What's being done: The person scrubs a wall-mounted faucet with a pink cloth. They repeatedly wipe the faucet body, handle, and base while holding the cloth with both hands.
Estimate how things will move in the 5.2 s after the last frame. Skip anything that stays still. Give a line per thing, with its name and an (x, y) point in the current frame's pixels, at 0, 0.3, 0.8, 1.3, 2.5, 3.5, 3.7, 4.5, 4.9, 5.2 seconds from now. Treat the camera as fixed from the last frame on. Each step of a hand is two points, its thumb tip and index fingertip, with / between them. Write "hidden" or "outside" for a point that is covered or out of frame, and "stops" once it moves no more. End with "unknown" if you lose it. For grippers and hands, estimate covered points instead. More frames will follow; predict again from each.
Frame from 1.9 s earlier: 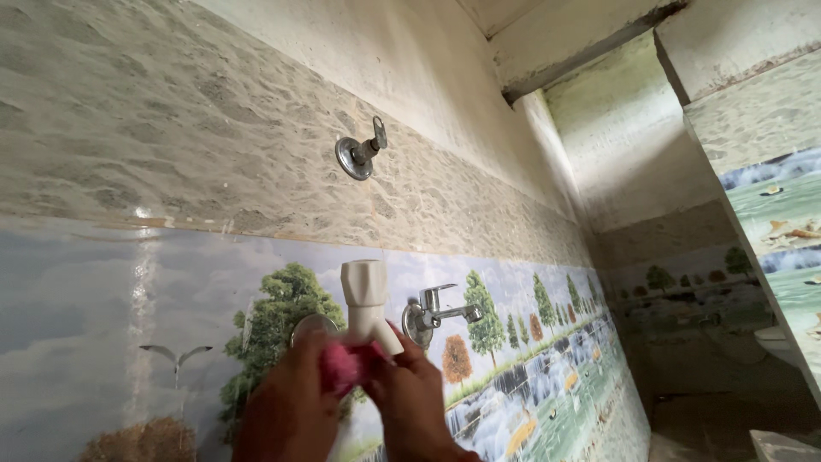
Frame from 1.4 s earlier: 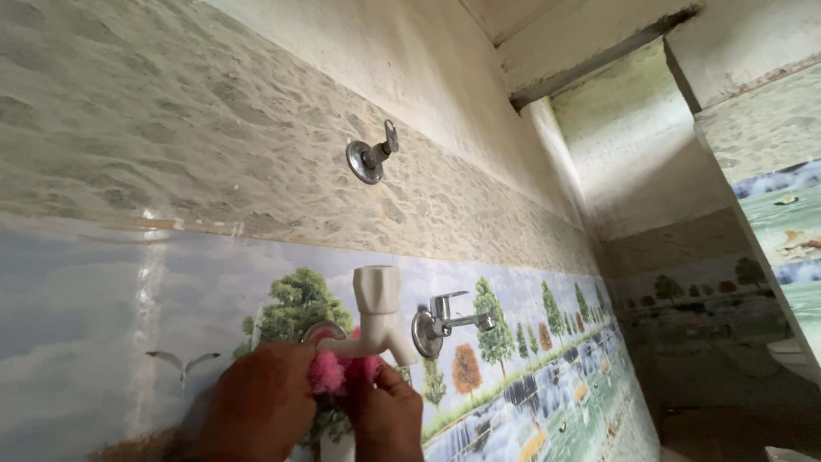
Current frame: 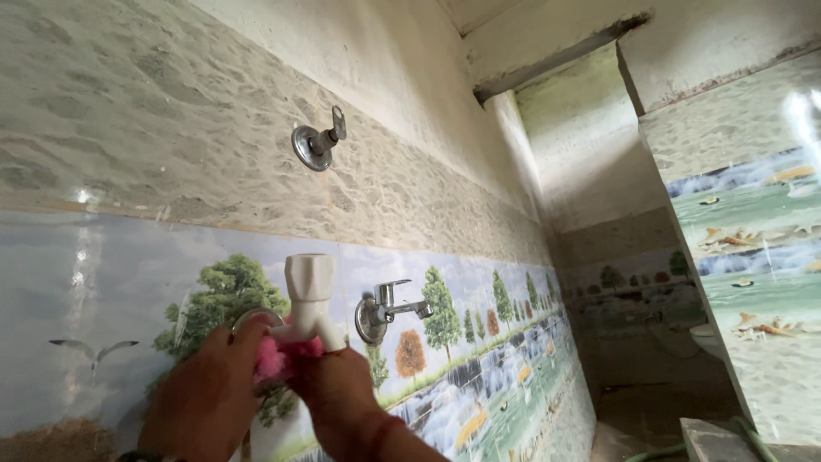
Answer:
pink cloth: (277, 357) (263, 392) (263, 267) (276, 314) (319, 219) (327, 231) (290, 238) (282, 294) (289, 296) (334, 233)
left hand: (260, 371)/(268, 329) (268, 399)/(272, 354) (300, 286)/(268, 286) (263, 339)/(258, 321) (323, 234)/(299, 265) (326, 223)/(309, 241) (284, 232)/(293, 263) (293, 323)/(280, 297) (337, 316)/(341, 289) (337, 316)/(344, 298)
right hand: (292, 349)/(288, 336) (272, 365)/(244, 364) (308, 215)/(327, 222) (294, 230)/(307, 243) (318, 325)/(327, 321) (317, 331)/(330, 338) (313, 328)/(327, 337) (316, 327)/(333, 333) (342, 311)/(324, 359) (345, 230)/(340, 275)

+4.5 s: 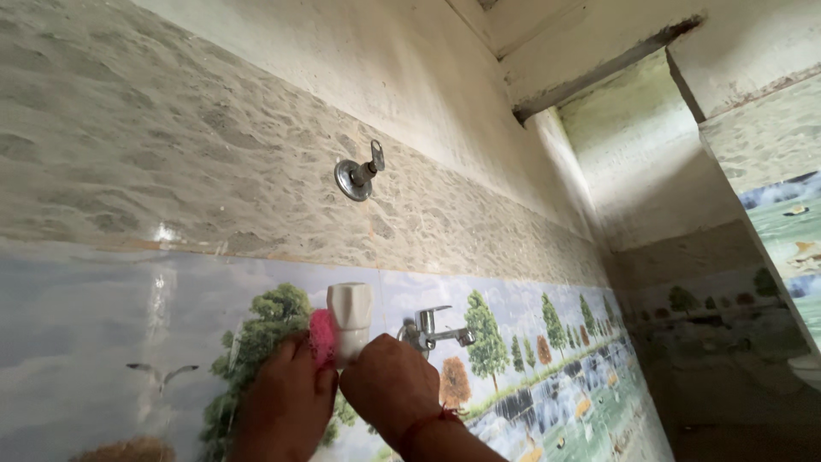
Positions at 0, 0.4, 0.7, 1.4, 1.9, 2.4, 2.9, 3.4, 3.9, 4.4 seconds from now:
pink cloth: (322, 336) (327, 343) (368, 283) (318, 307) (316, 307) (309, 323) (301, 340) (307, 295) (307, 293) (310, 355)
left hand: (332, 365)/(320, 339) (370, 364)/(374, 336) (371, 361)/(378, 344) (355, 376)/(345, 358) (355, 373)/(336, 353) (346, 378)/(330, 359) (337, 379)/(327, 361) (330, 375)/(326, 356) (341, 381)/(329, 354) (353, 389)/(333, 350)
right hand: (352, 370)/(369, 375) (376, 358)/(360, 404) (377, 281)/(374, 322) (302, 310)/(341, 305) (310, 292)/(327, 297) (305, 296)/(334, 296) (280, 307)/(309, 307) (300, 297)/(337, 305) (321, 262)/(331, 284) (294, 315)/(324, 316)

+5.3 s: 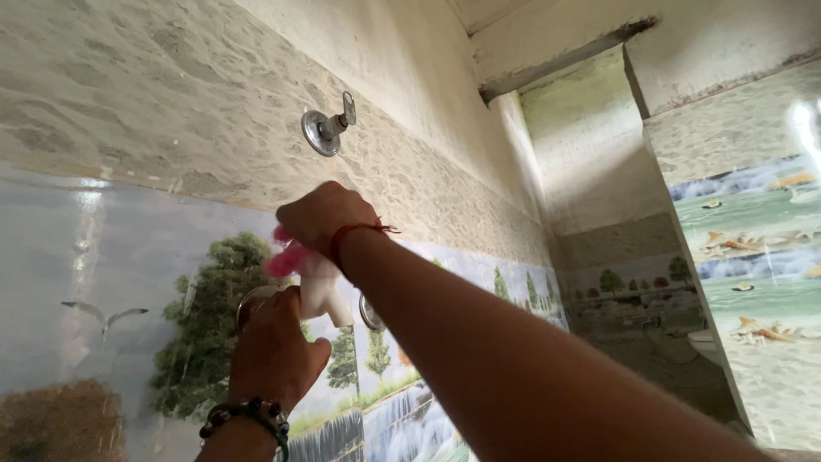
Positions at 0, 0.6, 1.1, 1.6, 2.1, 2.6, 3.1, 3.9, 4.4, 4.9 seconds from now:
pink cloth: (287, 257) (292, 256) (295, 255) (315, 279) (367, 275) (326, 293) (367, 187) (292, 240) (314, 254) (363, 250)
left hand: (321, 339)/(301, 302) (322, 339)/(312, 308) (307, 345)/(306, 300) (308, 362)/(311, 306) (314, 366)/(308, 306) (301, 356)/(312, 301) (307, 360)/(309, 290) (324, 368)/(309, 299) (301, 371)/(310, 307) (309, 249)/(304, 213)
right hand: (282, 219)/(282, 233) (252, 280)/(293, 273) (331, 203)/(326, 216) (302, 309)/(357, 330) (372, 252)/(354, 285) (306, 315)/(346, 327) (330, 188)/(329, 193) (297, 244)/(312, 240) (360, 227)/(340, 265) (370, 211)/(362, 228)

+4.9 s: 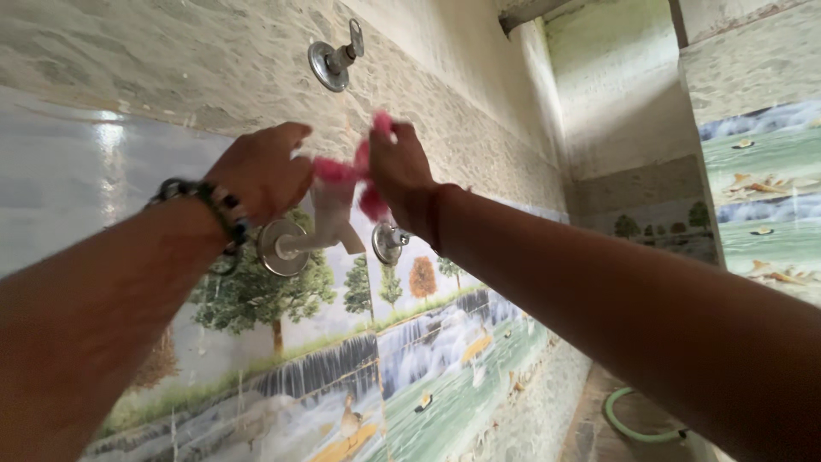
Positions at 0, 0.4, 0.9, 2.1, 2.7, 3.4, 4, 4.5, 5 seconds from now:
pink cloth: (359, 169) (316, 194) (340, 198) (334, 159) (286, 180) (353, 163) (291, 174) (305, 179) (311, 138)
left hand: (304, 166)/(299, 130) (303, 91)/(291, 119) (371, 152)/(352, 158) (368, 212)/(341, 198) (352, 208)/(343, 204) (346, 212)/(329, 185) (342, 202)/(339, 197) (350, 204)/(336, 178) (358, 208)/(330, 194)
right hand: (365, 128)/(358, 148) (294, 160)/(309, 158) (341, 188)/(320, 201) (335, 107)/(336, 143) (256, 164)/(310, 163) (342, 164)/(362, 168) (268, 159)/(299, 165) (287, 147)/(291, 157) (275, 156)/(311, 151)

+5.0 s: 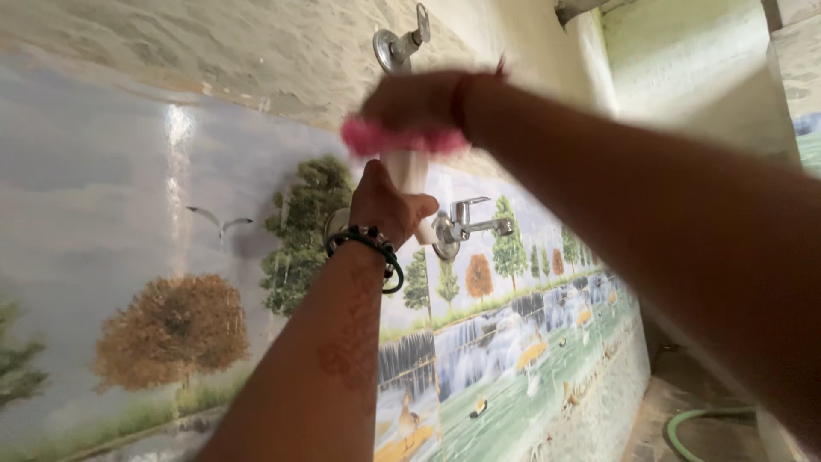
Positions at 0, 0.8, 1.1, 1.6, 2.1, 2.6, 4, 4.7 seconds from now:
pink cloth: (391, 136) (383, 189) (382, 171) (375, 190) (399, 172) (381, 170) (468, 213) (399, 198)
left hand: (429, 209)/(399, 194) (447, 202)/(412, 162) (439, 205)/(407, 194) (452, 184)/(431, 163) (442, 194)/(408, 173) (444, 201)/(415, 165) (401, 178)/(378, 173) (398, 157)/(389, 154)
right hand: (357, 153)/(390, 149) (360, 151)/(364, 152) (388, 166)/(392, 167) (354, 151)/(368, 149) (399, 119)/(418, 136) (384, 111)/(395, 140) (454, 229)/(487, 218) (405, 193)/(410, 169)

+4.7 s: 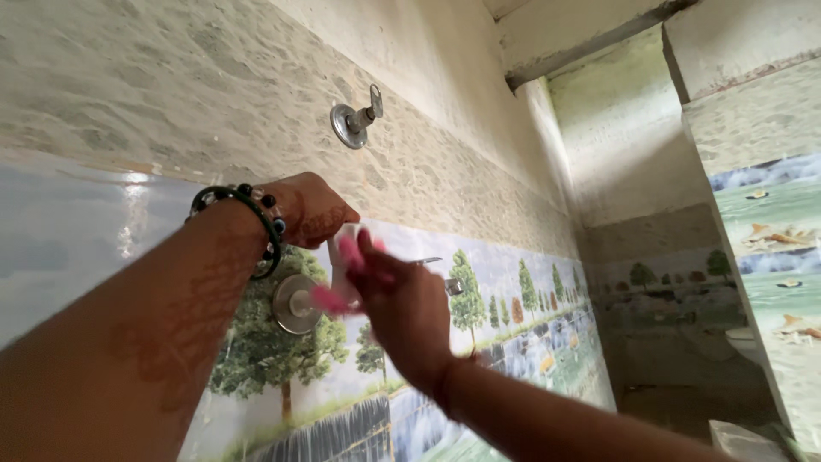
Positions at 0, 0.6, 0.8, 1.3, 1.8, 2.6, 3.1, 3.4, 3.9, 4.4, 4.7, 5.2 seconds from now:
pink cloth: (346, 275) (339, 258) (349, 253) (361, 249) (353, 313) (352, 254) (375, 326) (364, 190) (342, 239) (371, 224) (324, 259) hidden
left hand: (352, 227)/(343, 225) (366, 211)/(357, 223) (369, 199)/(352, 219) (361, 160)/(363, 213) (372, 225)/(338, 238) (372, 173)/(363, 182) (349, 229)/(347, 229) (360, 255)/(359, 256) (354, 248)/(341, 233) (383, 206)/(365, 210) (322, 249)/(328, 269) (337, 269)/(335, 261)
right hand: (351, 271)/(357, 246) (359, 220)/(354, 217) (347, 260)/(349, 209) (374, 218)/(374, 203) (358, 260)/(374, 273) (327, 231)/(333, 237) (368, 276)/(352, 314) (350, 144)/(337, 179) (319, 191)/(328, 225) (410, 158)/(393, 184) (353, 282)/(356, 283) (351, 301)/(386, 297)

